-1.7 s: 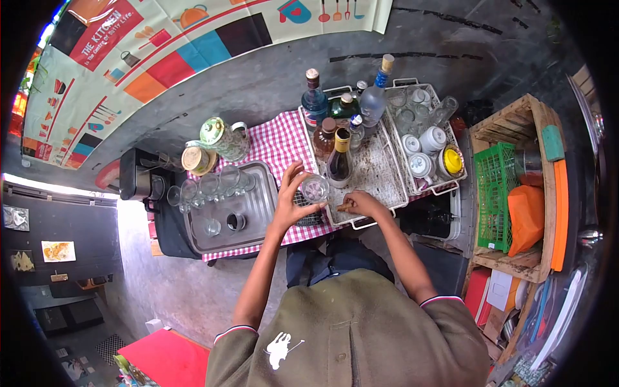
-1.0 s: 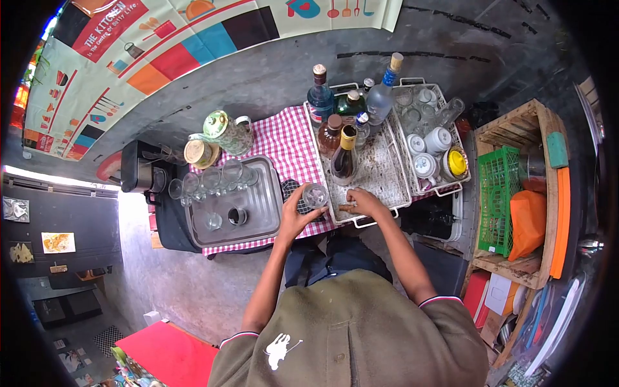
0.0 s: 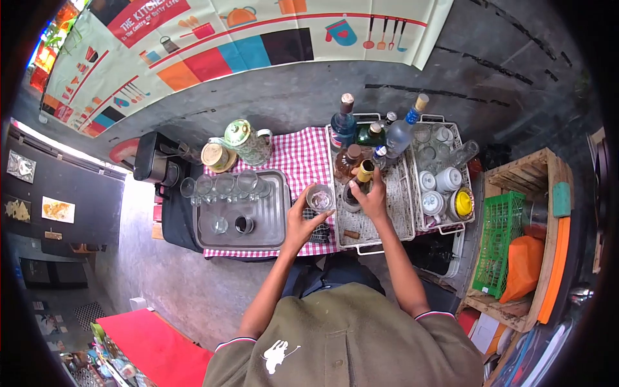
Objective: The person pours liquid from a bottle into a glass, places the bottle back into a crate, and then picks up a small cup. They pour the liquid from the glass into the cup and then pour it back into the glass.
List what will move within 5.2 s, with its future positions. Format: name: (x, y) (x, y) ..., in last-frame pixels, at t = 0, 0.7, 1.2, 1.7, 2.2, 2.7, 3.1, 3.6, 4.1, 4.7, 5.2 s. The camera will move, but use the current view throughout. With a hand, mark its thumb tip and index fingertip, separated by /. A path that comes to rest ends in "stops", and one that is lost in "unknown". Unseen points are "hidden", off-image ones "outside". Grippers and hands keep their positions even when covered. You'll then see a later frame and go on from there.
small clear drinking glass: (320, 198) (308, 205) (297, 221) (261, 231) (243, 237) (246, 236) (252, 237) (254, 237) stops
dark wine bottle with gold foil neck: (359, 186) (360, 195) (351, 211) (306, 232) (290, 243) stops
left hand: (329, 213)/(314, 186) (317, 220)/(299, 193) (310, 235)/(286, 204) (273, 246)/(251, 212) (249, 251)/(238, 219) (251, 250)/(241, 219) (255, 250)/(247, 221) (258, 251)/(249, 222) (260, 251)/(251, 223) stops
right hand: (349, 183)/(362, 171) (347, 192)/(353, 186) (334, 217)/(340, 209) (293, 245)/(296, 227) (279, 254)/(283, 238) (278, 256)/(286, 240) stops

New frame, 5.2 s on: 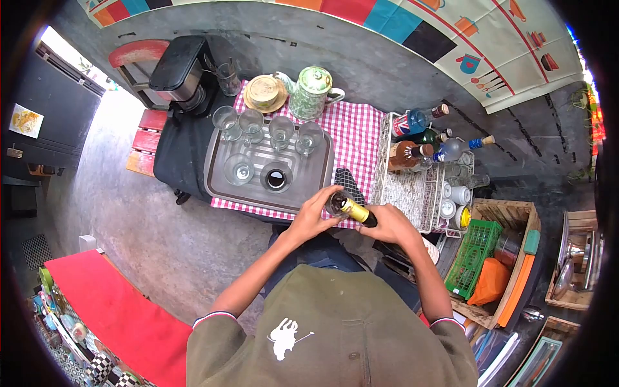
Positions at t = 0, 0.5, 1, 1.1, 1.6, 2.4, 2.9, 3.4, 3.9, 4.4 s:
small clear drinking glass: (338, 203) (338, 203) (340, 204) (340, 204) (344, 204) (378, 202) (389, 202) (391, 203) (391, 202) (386, 200)
dark wine bottle with gold foil neck: (369, 219) (369, 221) (370, 222) (371, 221) (373, 221) (419, 239) (455, 228) (451, 203) (427, 194) (421, 196)
left hand: (339, 219)/(340, 187) (339, 219)/(342, 187) (341, 218)/(343, 187) (341, 219)/(344, 187) (345, 220)/(349, 187) (381, 221)/(383, 184) (393, 220)/(394, 184) (394, 219)/(393, 186) (395, 216)/(393, 187) (394, 214)/(387, 186)

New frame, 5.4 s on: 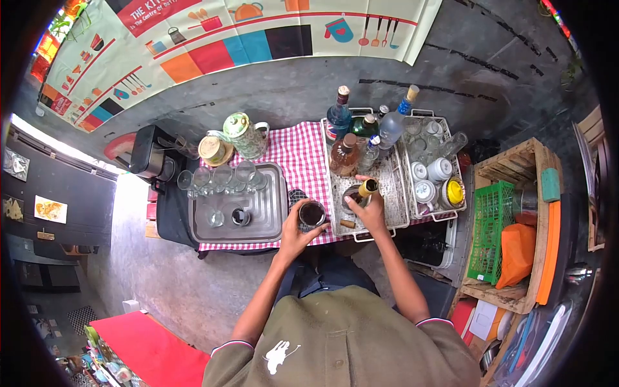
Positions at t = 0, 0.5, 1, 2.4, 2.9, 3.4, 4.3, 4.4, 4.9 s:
small clear drinking glass: (310, 215) (307, 223) (300, 229) (207, 238) (202, 232) (212, 225) (238, 221) stops
left hand: (325, 226)/(308, 201) (322, 235)/(303, 208) (312, 242)/(292, 213) (210, 251)/(202, 226) (206, 246)/(197, 221) (209, 239)/(201, 214) (237, 231)/(229, 201) stops
right hand: (346, 199)/(361, 176) (357, 230)/(365, 215) (303, 246)/(307, 212) (205, 252)/(207, 226) (197, 245)/(200, 221) (208, 237)/(213, 214) (230, 229)/(240, 209) (230, 229)/(239, 208) (235, 230)/(243, 209)

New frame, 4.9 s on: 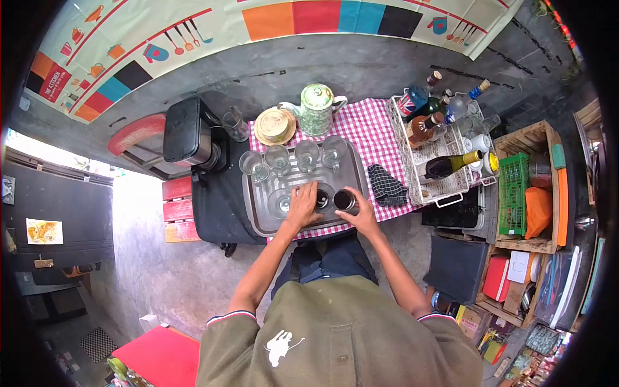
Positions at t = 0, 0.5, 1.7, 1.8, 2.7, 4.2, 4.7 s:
small clear drinking glass: (345, 201) (353, 203) (332, 211) (331, 212) (319, 218) (308, 228) (309, 231)
wide clear glass with dark drink: (322, 196) (324, 208) (306, 213) (304, 214) (300, 220) (300, 225) hidden
left hand: (319, 216)/(316, 181) (326, 228)/(316, 188) (320, 238)/(294, 190) (319, 239)/(292, 189) (315, 242)/(291, 199) (315, 246)/(287, 208) unknown
right hand: (337, 212)/(346, 187) (344, 217)/(353, 187) (324, 231)/(329, 192) (322, 232)/(328, 193) (310, 239)/(314, 199) (306, 243)/(304, 209) (307, 247)/(305, 213)

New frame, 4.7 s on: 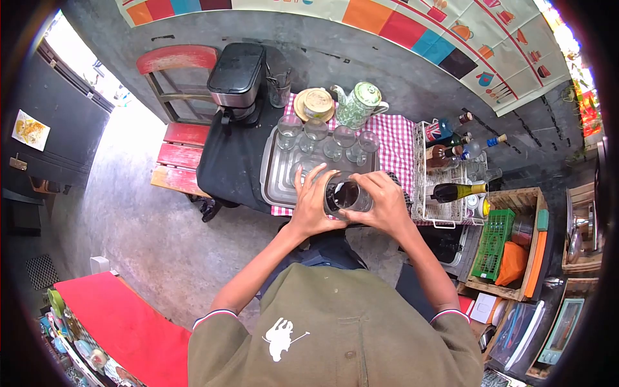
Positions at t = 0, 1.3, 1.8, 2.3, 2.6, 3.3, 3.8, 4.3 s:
right hand: (345, 211)/(355, 178) (349, 210)/(355, 175) (349, 209)/(353, 176) (352, 210)/(356, 175) (354, 212)/(357, 177) (358, 211)/(358, 175) (359, 208)/(358, 171) (360, 202)/(357, 165)

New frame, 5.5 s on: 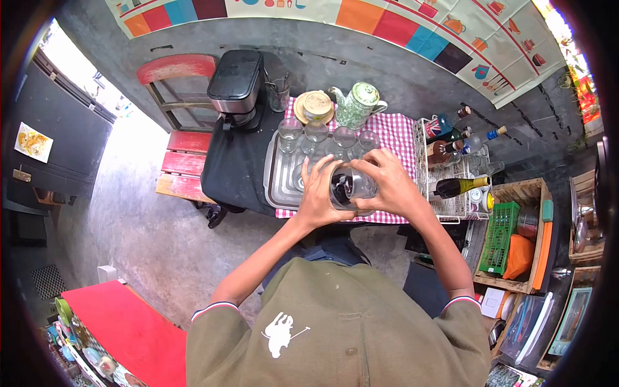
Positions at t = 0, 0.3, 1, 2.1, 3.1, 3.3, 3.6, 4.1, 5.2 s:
small clear drinking glass: (360, 186) (359, 185) (359, 185) (359, 186) (397, 169) (403, 167) (405, 169) (392, 179) (385, 188)
wide clear glass with dark drink: (342, 189) (342, 188) (341, 186) (345, 185) (367, 178) (370, 180) (368, 183) (355, 181) (346, 182)
left hand: (353, 210)/(340, 164) (354, 210)/(341, 164) (353, 209)/(341, 162) (358, 211)/(346, 164) (377, 198)/(360, 158) (380, 199)/(360, 161) (378, 200)/(353, 164) (362, 198)/(341, 165) (353, 197)/(334, 168)
right hand: (359, 200)/(353, 164) (360, 201)/(353, 165) (357, 203)/(355, 166) (356, 203)/(365, 174) (390, 184)/(398, 155) (397, 180)/(405, 154) (399, 181)/(407, 159) (387, 188)/(393, 168) (381, 197)/(385, 180)

